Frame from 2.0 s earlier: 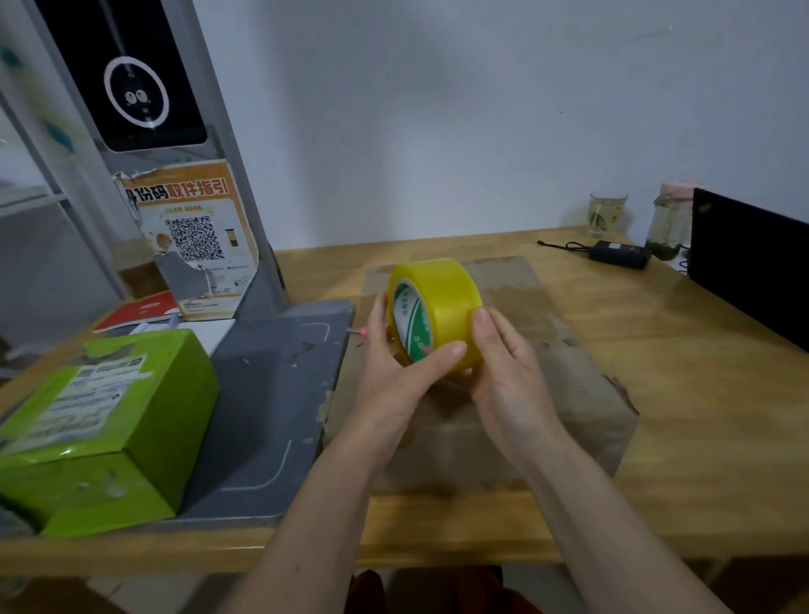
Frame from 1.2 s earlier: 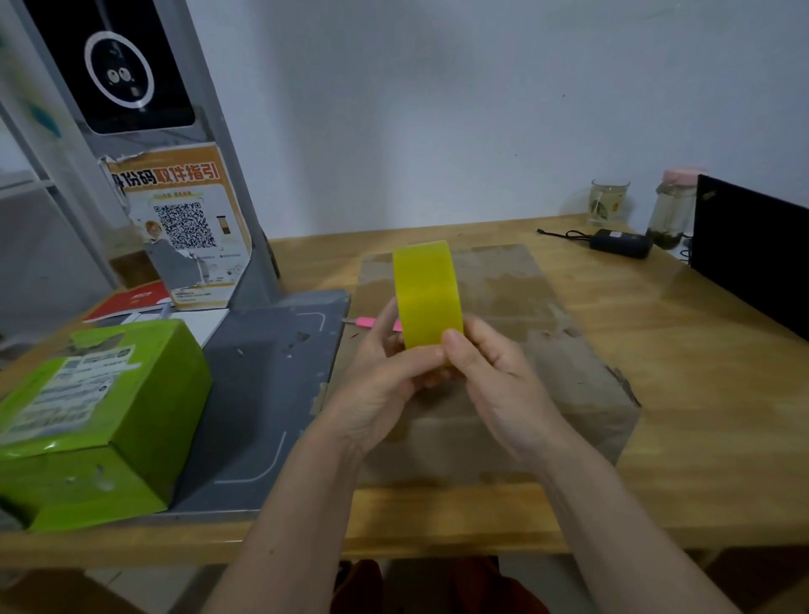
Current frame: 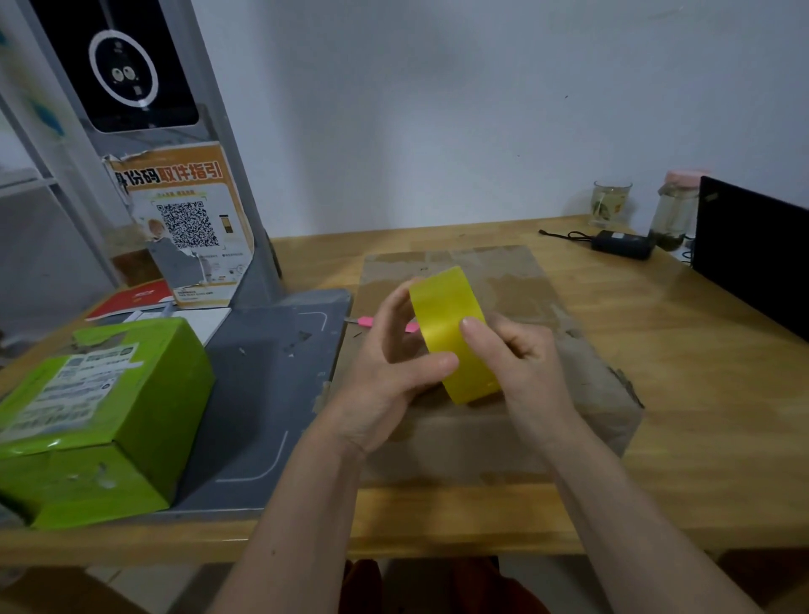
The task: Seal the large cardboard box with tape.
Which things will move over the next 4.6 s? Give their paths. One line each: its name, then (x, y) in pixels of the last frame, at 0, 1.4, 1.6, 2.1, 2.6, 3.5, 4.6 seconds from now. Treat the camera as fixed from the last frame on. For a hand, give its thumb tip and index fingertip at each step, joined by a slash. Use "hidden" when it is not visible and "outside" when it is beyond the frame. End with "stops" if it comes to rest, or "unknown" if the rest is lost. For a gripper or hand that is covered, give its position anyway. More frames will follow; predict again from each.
yellow packing tape roll: (454, 334) (447, 332) (447, 334) (460, 340) (450, 329) (467, 317) (464, 318)
left hand: (463, 357)/(440, 290) (448, 328)/(410, 278) (438, 320)/(415, 279) (480, 373)/(433, 277) (472, 362)/(410, 271) (472, 363)/(461, 315) (471, 359)/(454, 328)
right hand: (461, 324)/(455, 360) (477, 321)/(434, 330) (455, 322)/(423, 358) (476, 306)/(443, 318) (482, 326)/(441, 312) (481, 334)/(453, 307) (482, 341)/(449, 318)

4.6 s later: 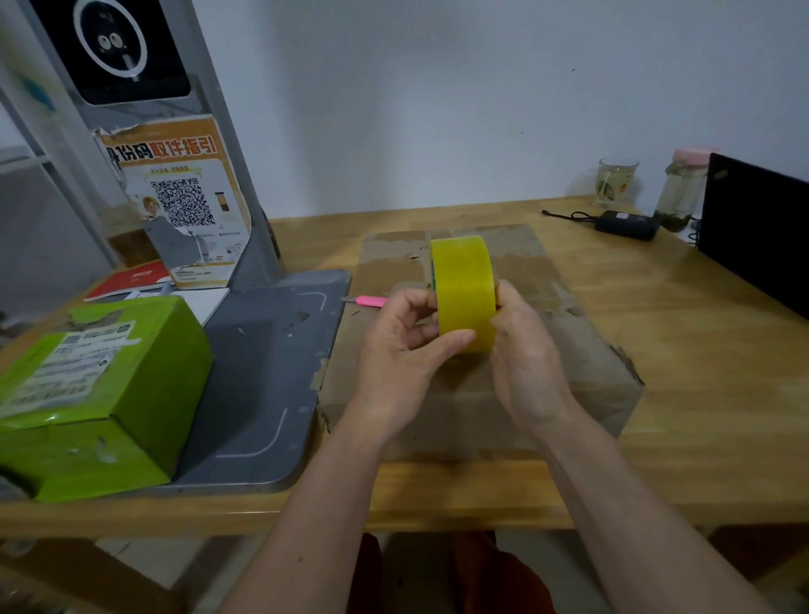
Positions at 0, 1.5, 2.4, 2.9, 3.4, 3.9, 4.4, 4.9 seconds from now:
yellow packing tape roll: (463, 294) (477, 288) (468, 309) stops
left hand: (470, 336)/(453, 304) (445, 304)/(432, 269) (426, 314)/(428, 309) (425, 314)/(425, 294) (426, 315)/(428, 310) (426, 318)/(425, 296) (428, 318)/(426, 317) (428, 327)/(428, 328)
right hand: (481, 317)/(448, 294) (463, 318)/(459, 288) (450, 330)/(447, 302) (449, 329)/(448, 297) (452, 331)/(447, 298) (450, 332)/(453, 310) (448, 335)/(453, 316) (447, 330)/(455, 319)

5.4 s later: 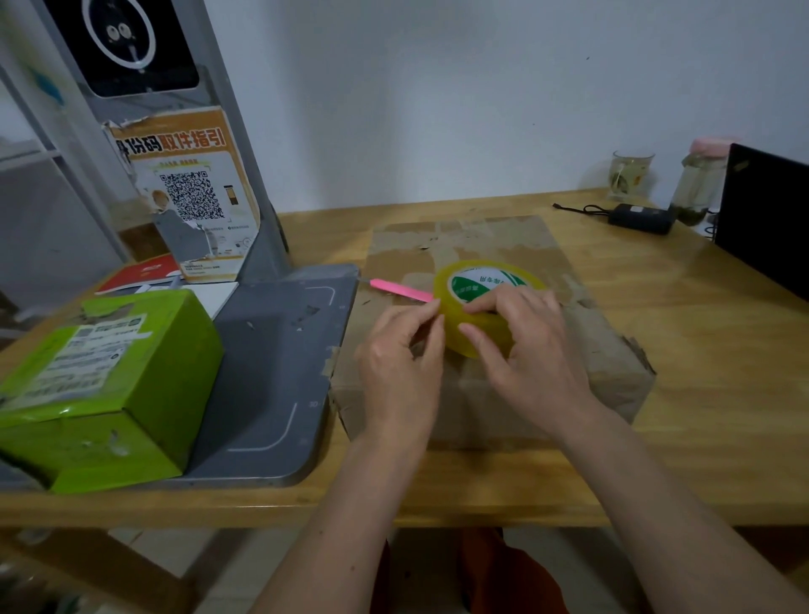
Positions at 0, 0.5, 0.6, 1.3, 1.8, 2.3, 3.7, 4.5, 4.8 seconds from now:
yellow packing tape roll: (489, 306) (489, 307) (489, 307) (523, 297) (523, 295) (520, 313) (512, 255) stops
pink utility knife: (416, 294) (416, 294) (416, 294) (416, 294) (416, 294) (416, 294) (416, 294) (451, 144) (539, 297)
left hand: (441, 320)/(438, 296) (435, 321)/(438, 316) (434, 319)/(438, 319) (463, 280)/(470, 281) (489, 306)/(471, 301) (452, 299)/(441, 269) (411, 287)/(417, 274) (411, 307)/(418, 293) (404, 298)/(417, 294)
right hand: (459, 326)/(468, 312) (460, 324)/(469, 314) (459, 323)/(467, 313) (488, 329)/(495, 264) (496, 328)/(505, 258) (508, 368)/(526, 322) (518, 269)/(512, 248) (451, 142)/(459, 155) (526, 295)/(532, 303)

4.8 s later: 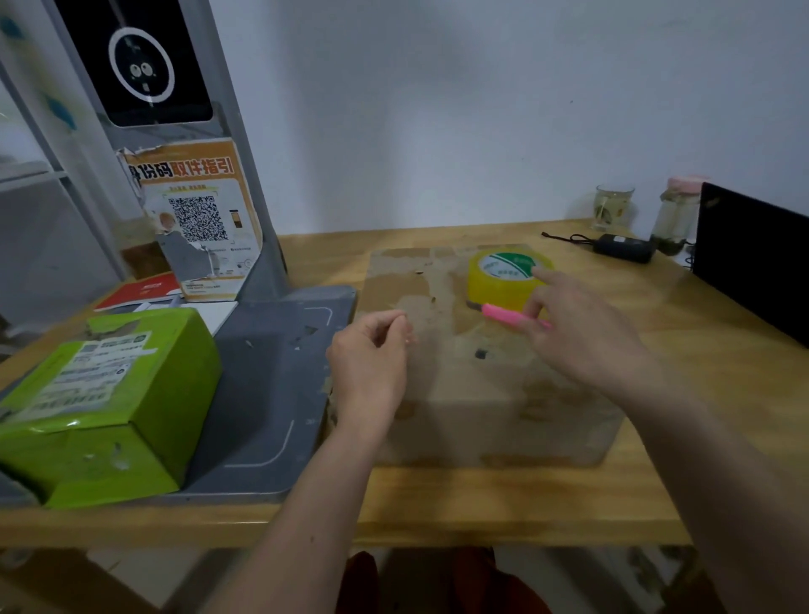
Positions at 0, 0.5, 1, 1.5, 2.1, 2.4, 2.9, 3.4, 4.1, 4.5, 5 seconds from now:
pink utility knife: (525, 320) (510, 325) (499, 308) (502, 313) (523, 344) (543, 368) (539, 358) stops
strip of clear tape: hidden hidden hidden hidden (424, 322) (424, 323) (429, 324) (426, 331) (418, 302) (418, 263) (421, 237)
left hand: (401, 319)/(414, 316) (400, 321)/(411, 314) (400, 320)/(412, 315) (406, 317)/(409, 320) (392, 317)/(398, 324) (389, 321)/(395, 329) (406, 313)/(403, 335) (406, 327)/(398, 338) (394, 304)/(394, 299) (389, 262)/(384, 254) (399, 240)/(397, 234)
right hand: (514, 318)/(520, 325) (511, 319)/(515, 326) (506, 305)/(506, 308) (501, 309)/(511, 319) (509, 342)/(526, 353) (501, 325)/(514, 347) (506, 301)/(467, 278) (492, 299)/(468, 282) (442, 307)/(437, 291) (449, 238)/(454, 241) (451, 208)/(449, 226)

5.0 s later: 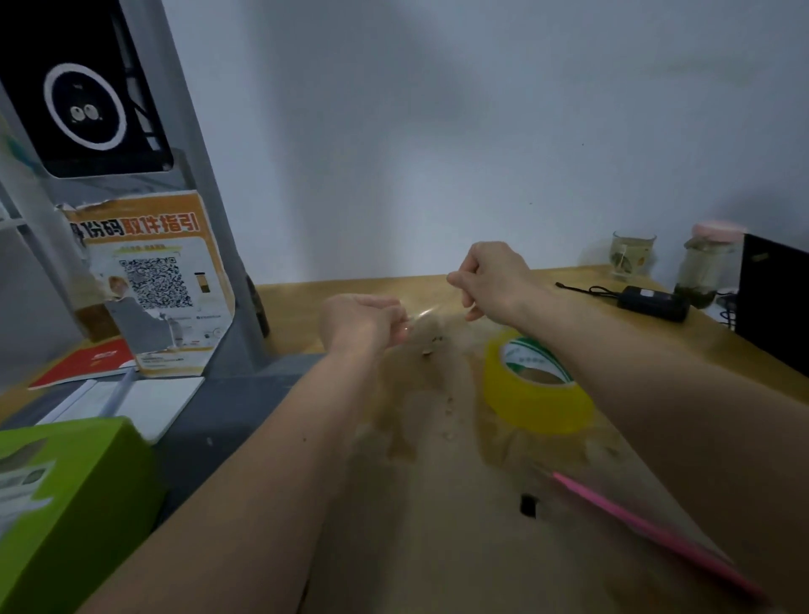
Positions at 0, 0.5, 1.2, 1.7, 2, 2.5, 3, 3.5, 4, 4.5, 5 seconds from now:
strip of clear tape: (431, 313) (443, 330) (445, 344) (441, 342) (457, 340) stops
left hand: (403, 316)/(401, 311) (409, 324)/(413, 323) (420, 342)/(426, 339) (415, 341)/(387, 326) (445, 330)/(455, 305) (458, 362)/(406, 332) (499, 363)/(490, 322) (452, 367)/(416, 334) (496, 359)/(495, 328) (487, 369)/(474, 339) (470, 377)/(426, 339)
right hand: (467, 277)/(466, 299) (473, 322)/(469, 330) (473, 336)/(480, 334) (470, 343)/(477, 332) (478, 335)/(485, 331) (477, 339)/(492, 334) (489, 314)/(494, 337) (495, 317)/(501, 343) (491, 321)/(501, 339) (492, 327)/(499, 349) (496, 325)/(495, 345)

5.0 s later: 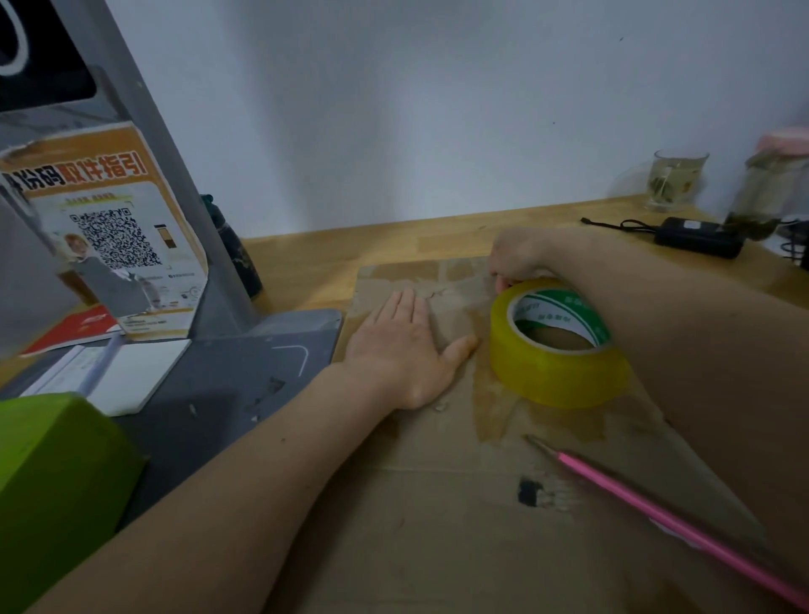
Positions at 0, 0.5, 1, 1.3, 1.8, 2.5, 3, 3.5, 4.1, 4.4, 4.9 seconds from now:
pink utility knife: (662, 515) (662, 515) (669, 475) outside outside hidden hidden hidden hidden hidden hidden
large brown cardboard box: (501, 436) (501, 436) (501, 436) (501, 436) (501, 436) (460, 436) (468, 448) stops
left hand: (470, 335)/(420, 290) (504, 382)/(429, 316) (611, 557)/(481, 405) (674, 554)/(547, 379) (732, 608)/(523, 419) (530, 433)/(404, 323) (577, 437)/(546, 345) (762, 609)/(622, 403) (649, 595)/(565, 417) (643, 577)/(575, 419) (696, 612)/(566, 415)
right hand: (504, 270)/(503, 294) (626, 278)/(623, 285) (653, 465)/(643, 456) outside (740, 504)/(743, 480) (681, 454)/(640, 417) outside/(735, 498) (665, 488)/(699, 514) outside/(644, 550) (606, 590)/(572, 512) outside/(725, 519)

